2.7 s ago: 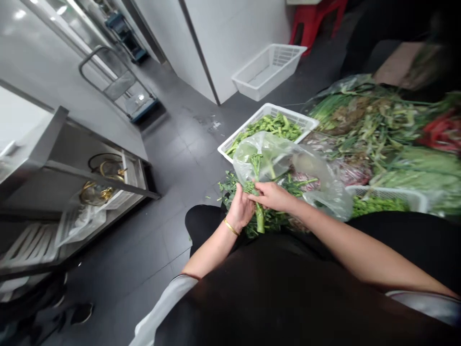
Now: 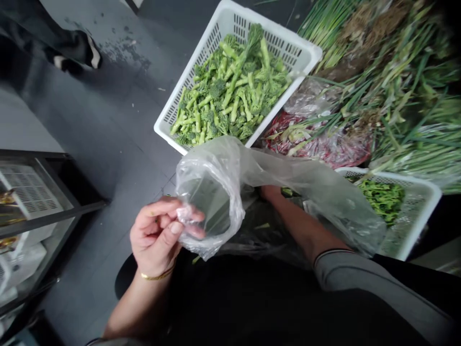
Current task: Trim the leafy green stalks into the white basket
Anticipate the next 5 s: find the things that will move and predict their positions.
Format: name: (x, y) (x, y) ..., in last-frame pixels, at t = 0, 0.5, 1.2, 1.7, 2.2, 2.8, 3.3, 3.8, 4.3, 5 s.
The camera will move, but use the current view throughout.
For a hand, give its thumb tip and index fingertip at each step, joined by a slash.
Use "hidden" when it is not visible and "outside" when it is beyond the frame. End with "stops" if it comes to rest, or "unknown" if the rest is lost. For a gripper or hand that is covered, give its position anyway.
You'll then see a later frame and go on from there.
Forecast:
clear plastic bag: (267, 187) (269, 192) (288, 295) stops
bunch of leafy green stalks: hidden (288, 186) outside outside outside (117, 333) (128, 315) (123, 328) (116, 345) outside
left hand: (179, 227)/(172, 207) (146, 275)/(113, 235) outside outside outside (129, 336)/(141, 335) outside/(140, 325) unknown

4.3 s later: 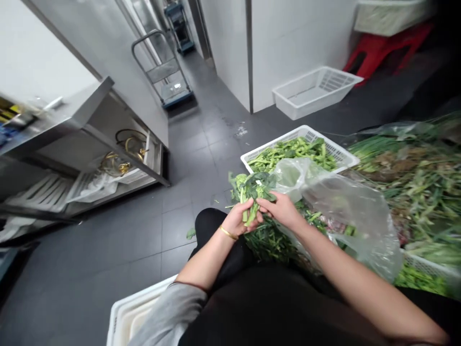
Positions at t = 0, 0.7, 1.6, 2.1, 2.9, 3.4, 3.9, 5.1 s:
bunch of leafy green stalks: (250, 194) (236, 192) (252, 201) (248, 161) (240, 189) (240, 195) (246, 198) hidden
left hand: (256, 201)/(264, 216) (247, 205)/(245, 209) (260, 215)/(264, 214) (262, 164)/(260, 168) (237, 188)/(245, 195) (238, 194)/(244, 201) (246, 194)/(248, 201) (256, 206)/(250, 212)
right hand: (257, 199)/(265, 206) (245, 204)/(255, 208) (257, 199)/(266, 205) (282, 230)/(287, 238) (246, 210)/(255, 221) (242, 238)/(248, 231) (255, 201)/(259, 205) (267, 195)/(272, 203)

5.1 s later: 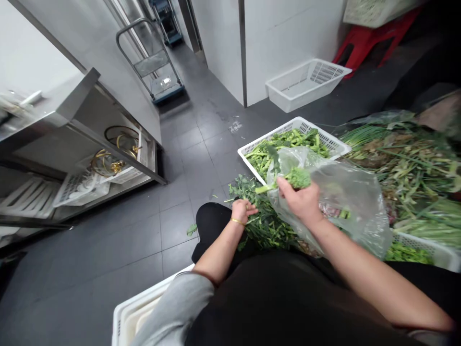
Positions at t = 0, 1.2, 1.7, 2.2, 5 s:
clear plastic bag: (339, 200) (339, 200) (339, 200) (339, 200) (332, 153)
leafy green stalk: (287, 181) (257, 189) (260, 197) (257, 196) hidden
left hand: (260, 195)/(253, 201) (253, 188)/(253, 197) (261, 192)/(259, 199) (262, 194)/(259, 190) (290, 143)/(288, 149)
right hand: (272, 181)/(277, 189) (261, 197)/(263, 200) (259, 197)/(264, 204) (258, 185)/(271, 193) unknown

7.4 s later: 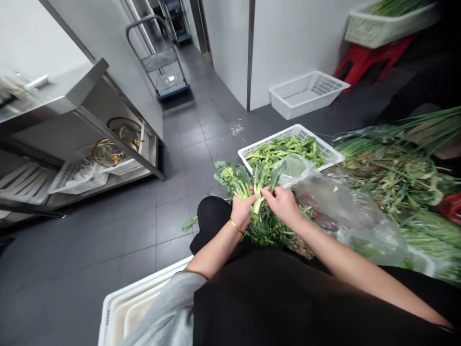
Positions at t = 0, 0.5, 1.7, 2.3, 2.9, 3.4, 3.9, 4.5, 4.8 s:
bunch of leafy green stalks: (248, 185) (243, 186) (230, 189) (241, 192) (235, 189) (224, 191) (226, 180) (268, 178) (241, 182)
left hand: (261, 195)/(253, 188) (254, 194)/(251, 191) (243, 197)/(241, 192) (249, 198)/(254, 199) (248, 195)/(244, 192) (235, 195)/(234, 191) (241, 182)/(236, 181) (270, 197)/(272, 188) (256, 185)/(251, 189)
right hand: (261, 194)/(268, 203) (253, 193)/(264, 200) (253, 214)/(259, 210) (253, 192)/(255, 195) (253, 184)/(257, 187) (249, 207)/(249, 200) (259, 230)/(258, 217) (272, 192)/(272, 192) (263, 184)/(269, 189)

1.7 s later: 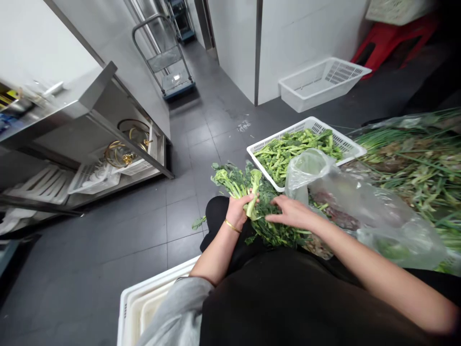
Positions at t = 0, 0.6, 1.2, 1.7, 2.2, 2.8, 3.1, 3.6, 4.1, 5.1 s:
bunch of leafy green stalks: (241, 186) (253, 189) (246, 186) (235, 188) (236, 177) (281, 174) (252, 179) (247, 178) (249, 181) (234, 184)
left hand: (255, 195)/(252, 190) (262, 196)/(266, 197) (261, 193)/(256, 190) (247, 193)/(245, 189) (252, 180)/(247, 178) (285, 194)/(287, 185) (269, 182)/(263, 186) (268, 188)/(260, 183) (259, 185)/(260, 185) (242, 183)/(242, 190)
right hand: (265, 213)/(272, 208) (266, 190)/(268, 193) (266, 181)/(270, 184) (262, 205)/(261, 198) (272, 229)/(271, 215) (287, 189)/(286, 189) (277, 181)/(283, 186) (272, 187)/(275, 200) (266, 203)/(268, 200) (266, 220)/(263, 208)

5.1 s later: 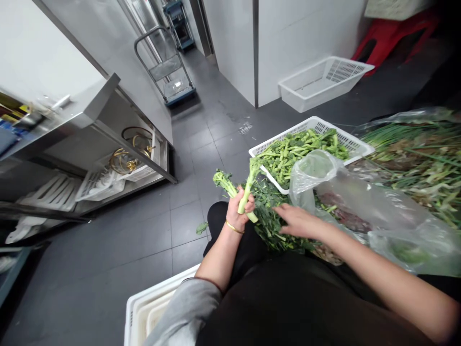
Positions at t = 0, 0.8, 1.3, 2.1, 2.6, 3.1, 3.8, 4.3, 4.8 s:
bunch of leafy green stalks: (236, 190) (247, 192) (250, 197) (251, 192) (255, 188) (264, 185) (271, 193) (268, 198) (262, 195)
left hand: (244, 189)/(244, 196) (260, 195)/(254, 194) (269, 202)/(262, 200) (261, 198)/(259, 195) (271, 196)/(260, 188) (263, 181)/(276, 186) (268, 190)/(269, 197) (264, 191)/(265, 201) (265, 194)/(266, 193)
right hand: (271, 227)/(267, 214) (263, 201)/(270, 209) (268, 191)/(273, 200) (268, 205)/(271, 205) (268, 193)/(275, 203) (299, 155)/(296, 165) (267, 219)/(270, 224) (266, 208)/(267, 210) (263, 213)/(263, 213)

